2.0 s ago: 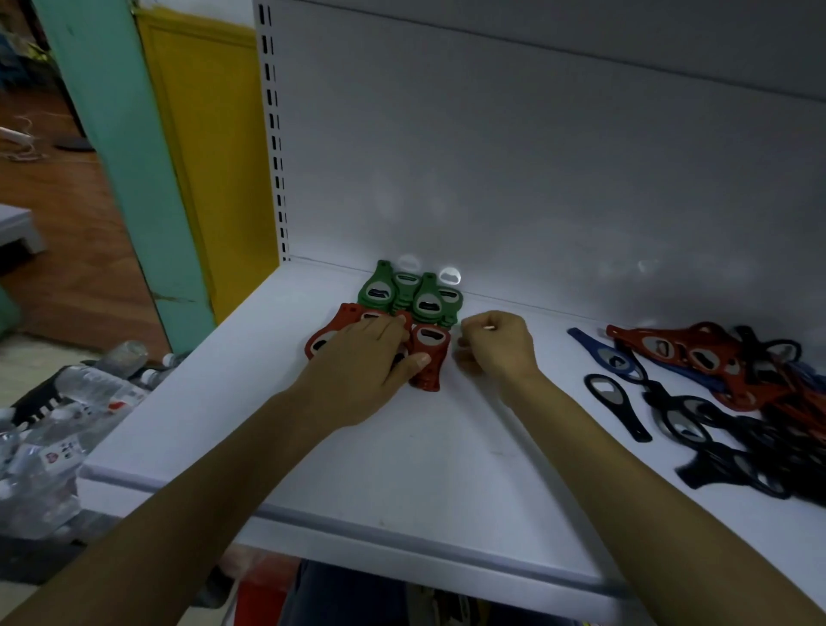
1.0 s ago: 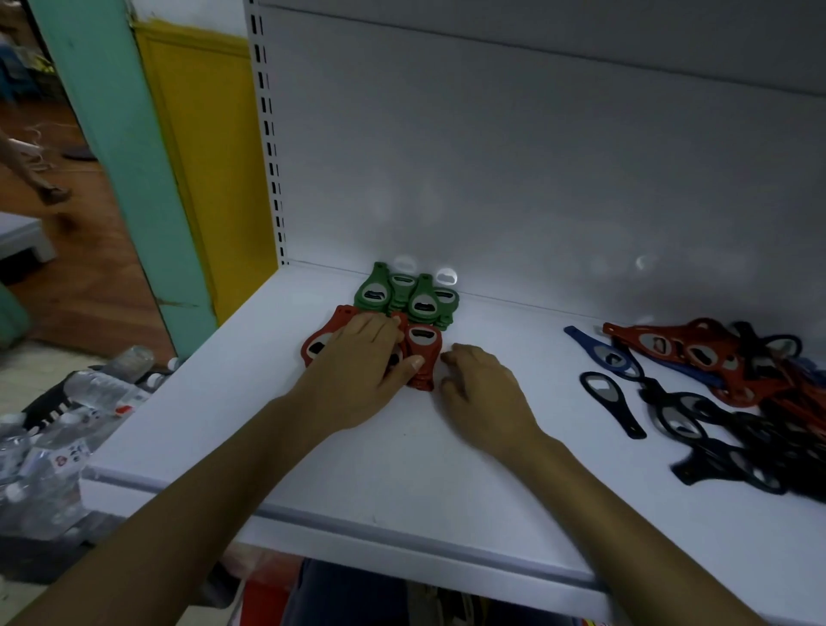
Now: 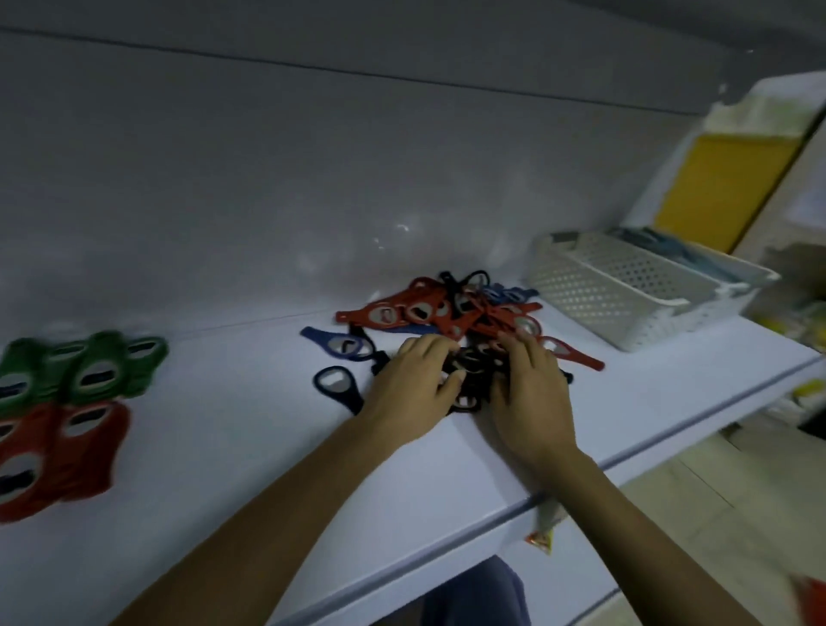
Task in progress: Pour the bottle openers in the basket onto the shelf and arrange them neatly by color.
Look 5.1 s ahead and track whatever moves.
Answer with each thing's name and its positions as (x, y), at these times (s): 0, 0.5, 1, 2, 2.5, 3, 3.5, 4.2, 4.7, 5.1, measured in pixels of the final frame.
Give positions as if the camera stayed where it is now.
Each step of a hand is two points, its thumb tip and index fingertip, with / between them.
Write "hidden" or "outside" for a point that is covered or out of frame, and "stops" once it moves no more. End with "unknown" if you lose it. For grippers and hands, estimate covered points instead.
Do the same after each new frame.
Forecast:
first stack of red bottle openers: hidden (469, 338) (449, 348) (441, 313) (442, 311) (454, 310) (447, 308) (438, 310) (434, 308) (414, 302)
left hand: (460, 368)/(456, 342) (453, 352)/(454, 348) (422, 317)/(424, 322) (442, 317)/(460, 326) (442, 315)/(459, 323) (447, 294)/(464, 309) (452, 317)/(460, 310) (446, 322)/(450, 306) (443, 319)/(439, 300) (433, 301)/(432, 299)
right hand: (502, 378)/(501, 339) (484, 349)/(475, 330) (459, 366)/(452, 346) (567, 344)/(583, 339) (540, 347)/(559, 343) (458, 313)/(462, 290) (497, 330)/(497, 321) (495, 319)/(502, 328) (497, 307)/(502, 328) (445, 307)/(431, 335)

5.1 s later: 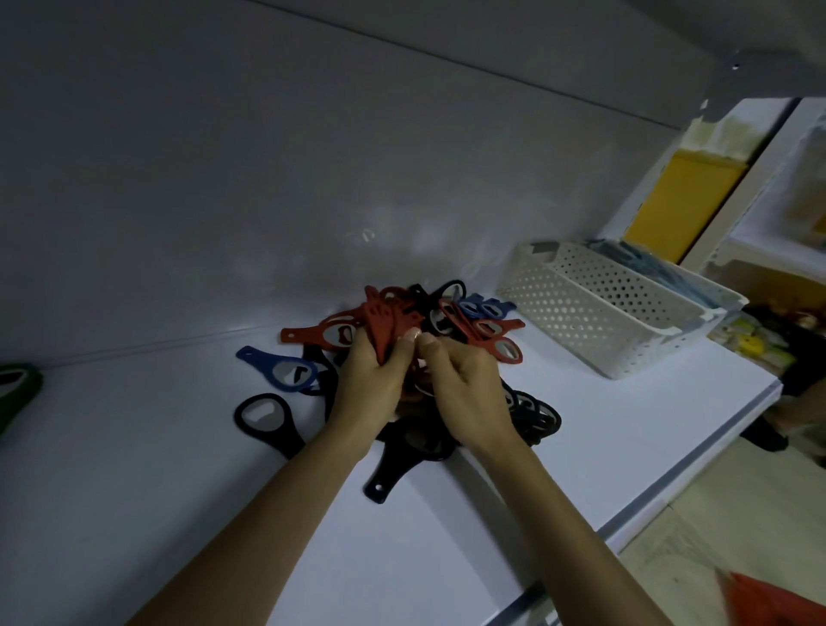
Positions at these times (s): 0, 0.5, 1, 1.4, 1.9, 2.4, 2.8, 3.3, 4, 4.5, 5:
first stack of red bottle openers: (388, 325) (395, 331) (373, 307) (303, 297) (277, 335) (97, 478) (79, 530) (146, 515) outside outside outside
left hand: (412, 325)/(410, 321) (407, 339)/(408, 320) (400, 310)/(392, 296) (306, 282)/(330, 278) (284, 320)/(290, 303) (140, 531)/(141, 449) (137, 522)/(112, 495) (142, 546)/(100, 479) outside outside outside
right hand: (427, 335)/(408, 368) (473, 329)/(478, 318) (416, 279)/(403, 295) (381, 327)/(400, 328) (340, 298)/(336, 314) outside/(35, 467) outside (76, 492)/(56, 512) outside outside/(35, 483) outside/(36, 521)

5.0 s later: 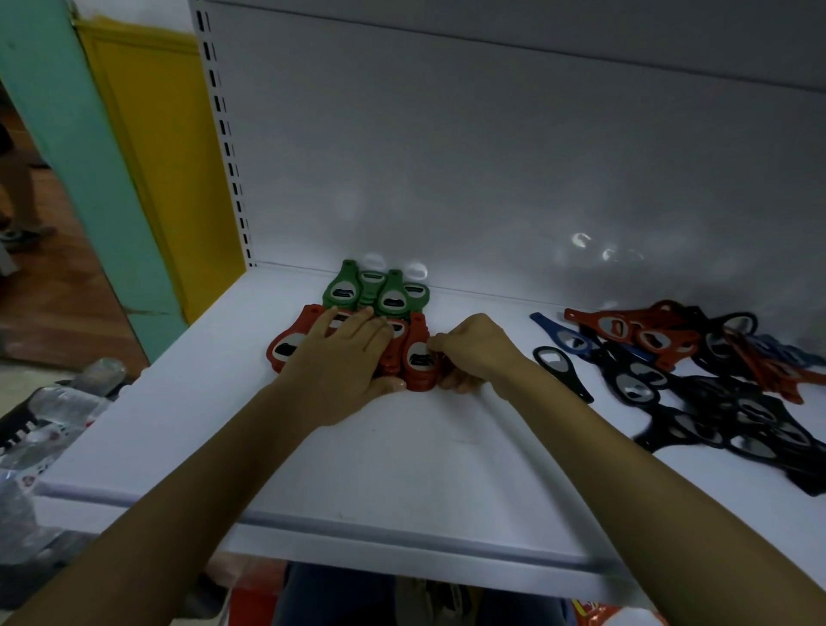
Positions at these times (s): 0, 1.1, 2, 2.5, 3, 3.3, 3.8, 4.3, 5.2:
second stack of red bottle openers: (631, 330) (606, 316) (619, 326) (601, 322) (588, 322) (582, 306) (588, 317) (594, 313) (573, 307)
left hand: (406, 373)/(392, 318) (619, 342)/(630, 324) (598, 290)/(617, 307) (605, 317)/(618, 317) (597, 320)/(605, 314) (587, 291)/(601, 304) (601, 316)/(599, 304) (612, 301)/(602, 306) (595, 309)/(586, 304)
right hand: (431, 343)/(437, 364) (630, 322)/(622, 304) (623, 333)/(629, 340) (666, 305)/(645, 323) (675, 315)/(675, 313) (603, 322)/(585, 317) (675, 352)/(646, 326) (623, 327)/(619, 332) (639, 338)/(640, 338)

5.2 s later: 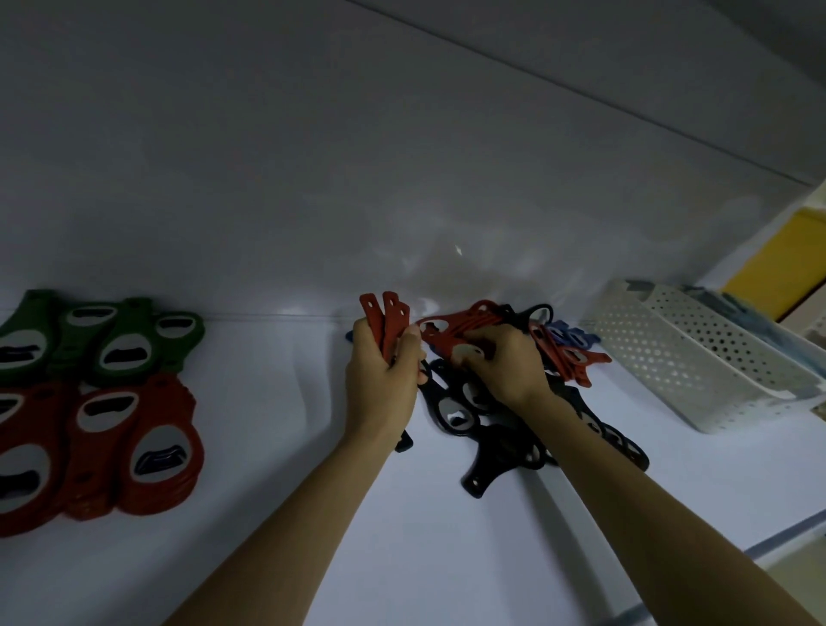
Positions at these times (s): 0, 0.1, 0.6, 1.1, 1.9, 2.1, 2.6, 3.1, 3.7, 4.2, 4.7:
second stack of red bottle openers: (388, 327) (388, 327) (386, 328) (391, 337) (383, 338) (390, 341) (388, 338) (386, 330) (393, 357) (323, 432) (328, 437)
left hand: (411, 329)/(402, 322) (412, 327)/(401, 321) (389, 303)/(400, 312) (400, 328)/(382, 311) (387, 312)/(392, 317) (397, 329)/(390, 315) (402, 331)/(385, 307) (411, 323)/(387, 306) (426, 375)/(399, 360) (350, 445)/(325, 448) (352, 455)/(327, 451)
right hand: (461, 348)/(462, 347) (462, 343)/(460, 338) (408, 346)/(385, 326) (451, 337)/(431, 313) (421, 339)/(389, 333) (451, 335)/(440, 310) (463, 314)/(451, 300) (436, 375)/(405, 336) (344, 388)/(361, 343) (269, 456)/(291, 467) (279, 464)/(295, 472)

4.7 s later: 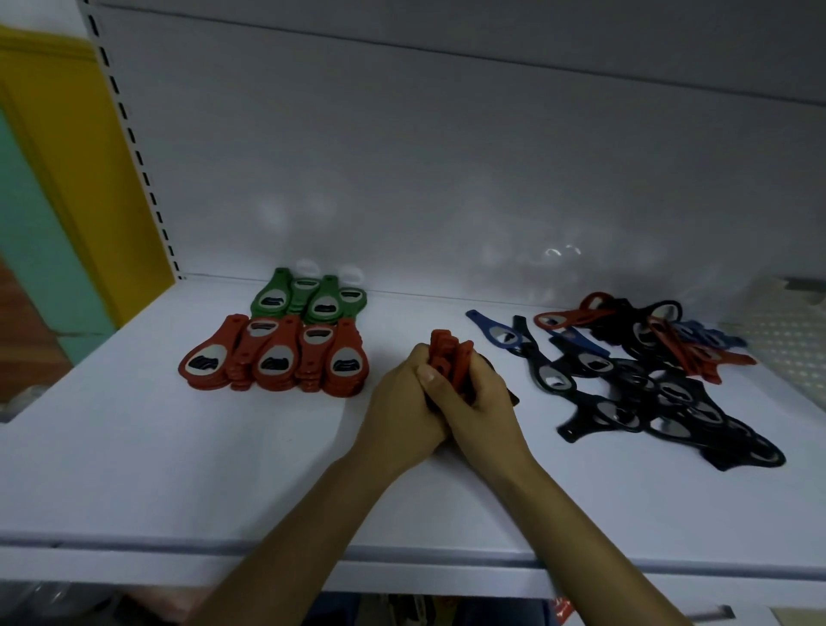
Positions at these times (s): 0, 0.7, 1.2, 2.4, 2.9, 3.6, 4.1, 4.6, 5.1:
second stack of red bottle openers: (450, 361) (453, 371) (448, 369) (459, 362) (456, 381) (454, 358) (425, 343) (383, 350) (374, 358)
left hand: (466, 378)/(449, 377) (471, 401)/(449, 376) (467, 365)/(444, 368) (471, 389)/(467, 369) (474, 403)/(472, 358) (487, 349)/(458, 336) (427, 290)/(398, 284) (345, 363)/(343, 364) (341, 370)/(340, 366)
right hand: (418, 370)/(428, 377) (440, 356)/(433, 365) (469, 340)/(447, 353) (422, 338)/(423, 327) (456, 334)/(447, 324) (478, 344)/(472, 325) (429, 348)/(431, 323) (373, 342)/(388, 359) (380, 357)/(384, 366)

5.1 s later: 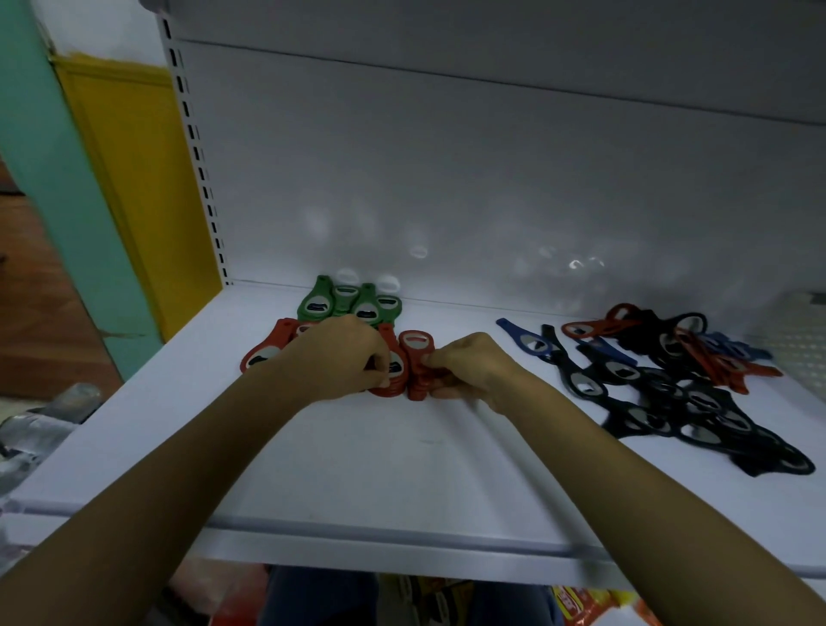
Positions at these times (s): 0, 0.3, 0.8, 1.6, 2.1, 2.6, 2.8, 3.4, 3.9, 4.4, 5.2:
small bunch of red bottle openers: (595, 327) (595, 327) (595, 327) (595, 327) (595, 327) (595, 327) (595, 327) (590, 329) (593, 328) (601, 324) (573, 315)
left hand: (389, 372)/(386, 369) (394, 374)/(392, 365) (399, 372)/(407, 358) (428, 386)/(427, 355) (429, 375)/(431, 348) (464, 366)/(469, 333) (557, 357)/(561, 324) (633, 379)/(623, 346) (595, 344)/(589, 300) (592, 318)/(590, 304) (586, 304)/(587, 301)
right hand: (423, 361)/(426, 370) (441, 366)/(436, 373) (439, 364)/(444, 361) (424, 359)/(427, 354) (424, 359)/(420, 340) (474, 351)/(457, 340) (584, 338)/(567, 333) (615, 333)/(610, 309) (612, 325)/(605, 312) (613, 317)/(610, 301) (623, 315)/(603, 306)

